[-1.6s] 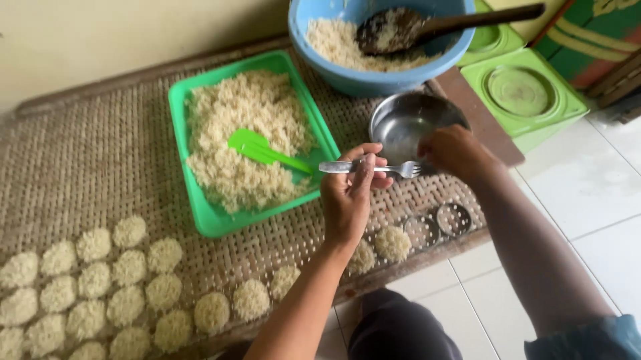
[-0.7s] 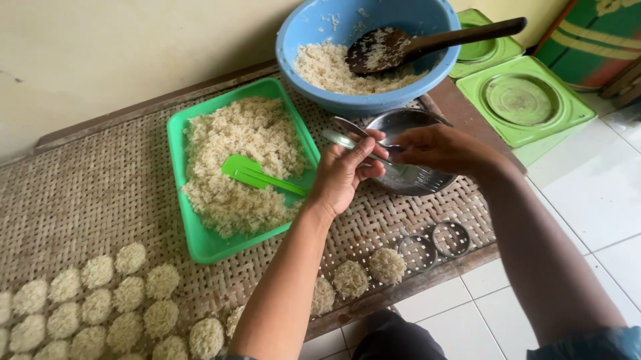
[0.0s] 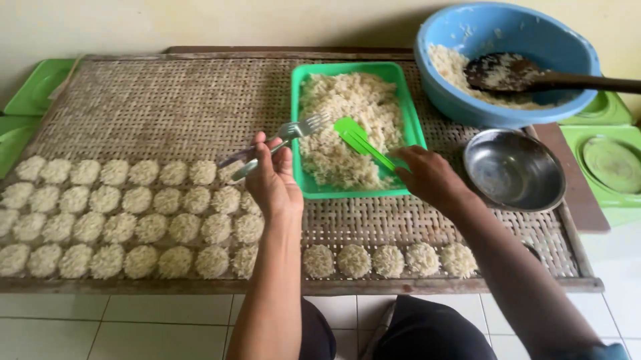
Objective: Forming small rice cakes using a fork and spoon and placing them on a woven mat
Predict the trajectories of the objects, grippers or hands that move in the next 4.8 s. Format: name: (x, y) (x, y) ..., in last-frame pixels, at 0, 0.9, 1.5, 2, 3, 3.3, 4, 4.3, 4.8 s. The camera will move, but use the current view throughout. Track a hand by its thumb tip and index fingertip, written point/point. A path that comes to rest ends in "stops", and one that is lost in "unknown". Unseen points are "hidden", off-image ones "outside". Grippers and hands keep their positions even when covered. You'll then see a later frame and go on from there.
metal fork: (280, 146) (280, 154) (270, 148) (260, 150) (270, 153) (275, 153) (275, 153) (277, 154) (285, 157)
metal fork: (260, 146) (266, 152) (252, 148) (239, 146) (251, 148) (255, 149) (257, 148) (260, 147) (268, 150)
green plastic spatula: (367, 146) (368, 180) (351, 137) (359, 114) stops
left hand: (259, 147)/(259, 137) (262, 151)/(265, 144) (248, 148)/(250, 140) (237, 148)/(239, 137) (249, 151)/(254, 139) (253, 151)/(258, 140) (255, 151)/(259, 140) (259, 150)/(263, 139) (265, 152)/(269, 141)
right hand: (397, 170)/(390, 153) (386, 185)/(372, 181) (381, 153)/(378, 149) (369, 116)/(363, 108) (354, 137)/(354, 122) (358, 138)/(351, 123) (352, 149)/(357, 133) (367, 140)/(366, 119) (382, 144)/(376, 143)

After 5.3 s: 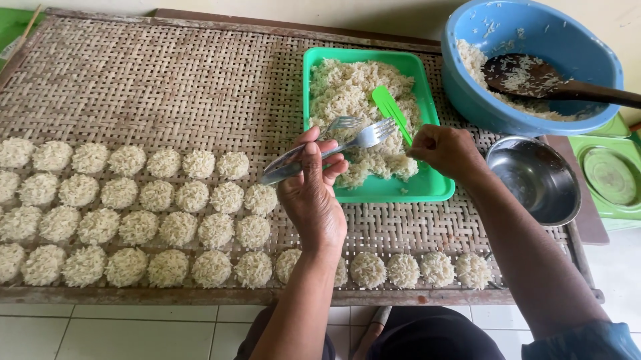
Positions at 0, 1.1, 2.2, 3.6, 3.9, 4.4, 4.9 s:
metal fork: (330, 152) (334, 151) (402, 164) (504, 204) (508, 201) (551, 179) (426, 125)
metal fork: (306, 145) (314, 140) (387, 149) (489, 188) (493, 185) (533, 165) (403, 112)
small clump of rice: (413, 153) (424, 164) (459, 165) (542, 271) (510, 257) stops
left hand: (309, 146)/(313, 133) (312, 145)/(316, 131) (385, 154)/(389, 141) (487, 191)/(486, 178) (497, 186)/(498, 175) (547, 166)/(556, 149) (408, 125)/(400, 104)
right hand: (409, 155)/(413, 150) (424, 161)/(415, 148) (457, 159)/(455, 149) (541, 263)/(541, 255) (524, 268)/(524, 260) (468, 206)/(463, 190) (406, 166)/(407, 159)

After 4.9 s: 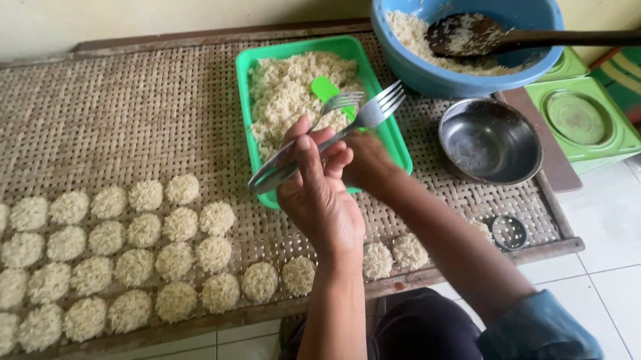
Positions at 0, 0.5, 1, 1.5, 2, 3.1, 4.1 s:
metal fork: (333, 139) (340, 141) (349, 143) (351, 144) (362, 143) (428, 164) (483, 183)
metal fork: (306, 131) (313, 135) (324, 136) (327, 135) (336, 137) (412, 151) (477, 165)
small clump of rice: hidden hidden hidden (372, 165) (383, 147) (525, 234) (528, 238)
left hand: (308, 146)/(304, 121) (316, 144)/(310, 121) (324, 146)/(319, 123) (327, 147)/(321, 124) (336, 145)/(330, 125) (415, 158)/(412, 141) (479, 175)/(479, 158)
right hand: (360, 166)/(360, 158) (343, 165)/(342, 146) (335, 159)/(339, 160) (368, 181)/(369, 165) (378, 155)/(372, 144) (538, 246)/(518, 223) (553, 231)/(551, 221)

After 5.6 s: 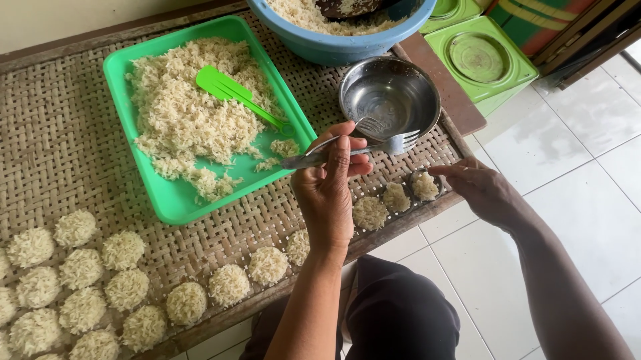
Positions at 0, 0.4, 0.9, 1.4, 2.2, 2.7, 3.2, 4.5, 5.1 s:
metal fork: (353, 152) (354, 152) (358, 153) (372, 164) (390, 183) (398, 184) (401, 180) (403, 183) (399, 176)
metal fork: (343, 133) (344, 131) (348, 132) (374, 145) (579, 209) (518, 233) (481, 211) (496, 213) (486, 214)
left hand: (346, 142)/(352, 126) (344, 139)/(351, 127) (347, 140)/(356, 129) (378, 147)/(383, 139) (398, 176)/(401, 160) (409, 180)/(407, 168) (405, 174)/(405, 164) (411, 176)/(414, 168) (400, 171)/(400, 161)
right hand: (451, 180)/(432, 171) (436, 171)/(440, 166) (435, 171)/(434, 165) (452, 184)/(439, 172) (616, 221)/(604, 214) (524, 244)/(521, 236) (488, 222)/(490, 214) (505, 221)/(506, 216) (491, 222)/(490, 214)

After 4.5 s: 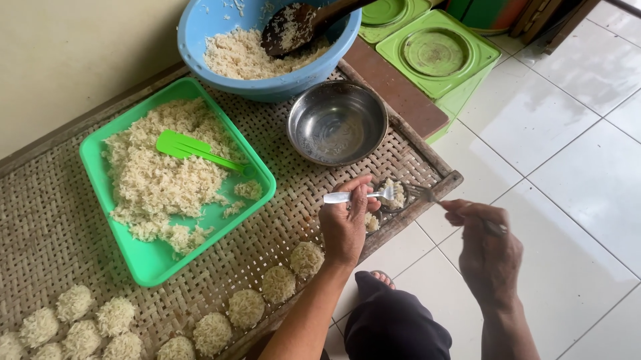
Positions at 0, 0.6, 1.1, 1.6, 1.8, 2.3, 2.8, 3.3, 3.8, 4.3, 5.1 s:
metal fork: (361, 196) (354, 191) (354, 194) (351, 190) (361, 190) (351, 190) (338, 192) (352, 198) (350, 202) (354, 202) (353, 193)
metal fork: (455, 208) (446, 211) (443, 200) (441, 197) (442, 201) (443, 204) (442, 207) (444, 205) (445, 211) (439, 214) (440, 203)
left hand: (365, 189)/(370, 179) (352, 187)/(355, 176) (352, 187)/(358, 178) (350, 183)/(356, 174) (355, 184)/(362, 176) (354, 186)/(356, 173) (340, 186)/(343, 175) (354, 194)/(357, 183) (352, 196)/(355, 187) (352, 197)/(354, 187) (355, 188)/(358, 178)
right hand: (466, 215)/(463, 210) (454, 217)/(448, 211) (451, 204)/(441, 202) (451, 199)/(441, 198) (448, 202)/(438, 201) (453, 209)/(451, 205) (457, 213)/(451, 209) (457, 210)/(450, 203) (464, 215)/(458, 210) (449, 216)/(445, 214) (455, 204)/(454, 202)

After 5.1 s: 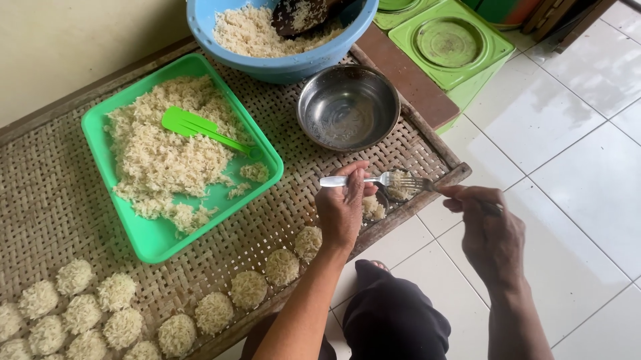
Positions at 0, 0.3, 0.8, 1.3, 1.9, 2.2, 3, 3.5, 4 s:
metal fork: (361, 180) (360, 176) (371, 174) (366, 178) (367, 185) (373, 184) (359, 187) (336, 186) (325, 198)
metal fork: (451, 194) (456, 187) (451, 185) (476, 189) (474, 203) (461, 197) (459, 201) (464, 204) (428, 208)
left hand: (363, 174)/(367, 164) (362, 169)/(368, 161) (368, 167)/(376, 159) (371, 173)/(376, 166) (369, 179)/(376, 173) (375, 178)/(382, 171) (364, 181)/(368, 173) (338, 179)/(345, 169) (326, 188)/(333, 183)
right hand: (466, 196)/(465, 193) (471, 192)/(470, 189) (460, 187)/(451, 186) (490, 190)/(489, 187) (493, 205)/(490, 202) (475, 196)/(474, 193) (475, 200)/(475, 197) (480, 206)/(478, 199) (438, 202)/(423, 200)

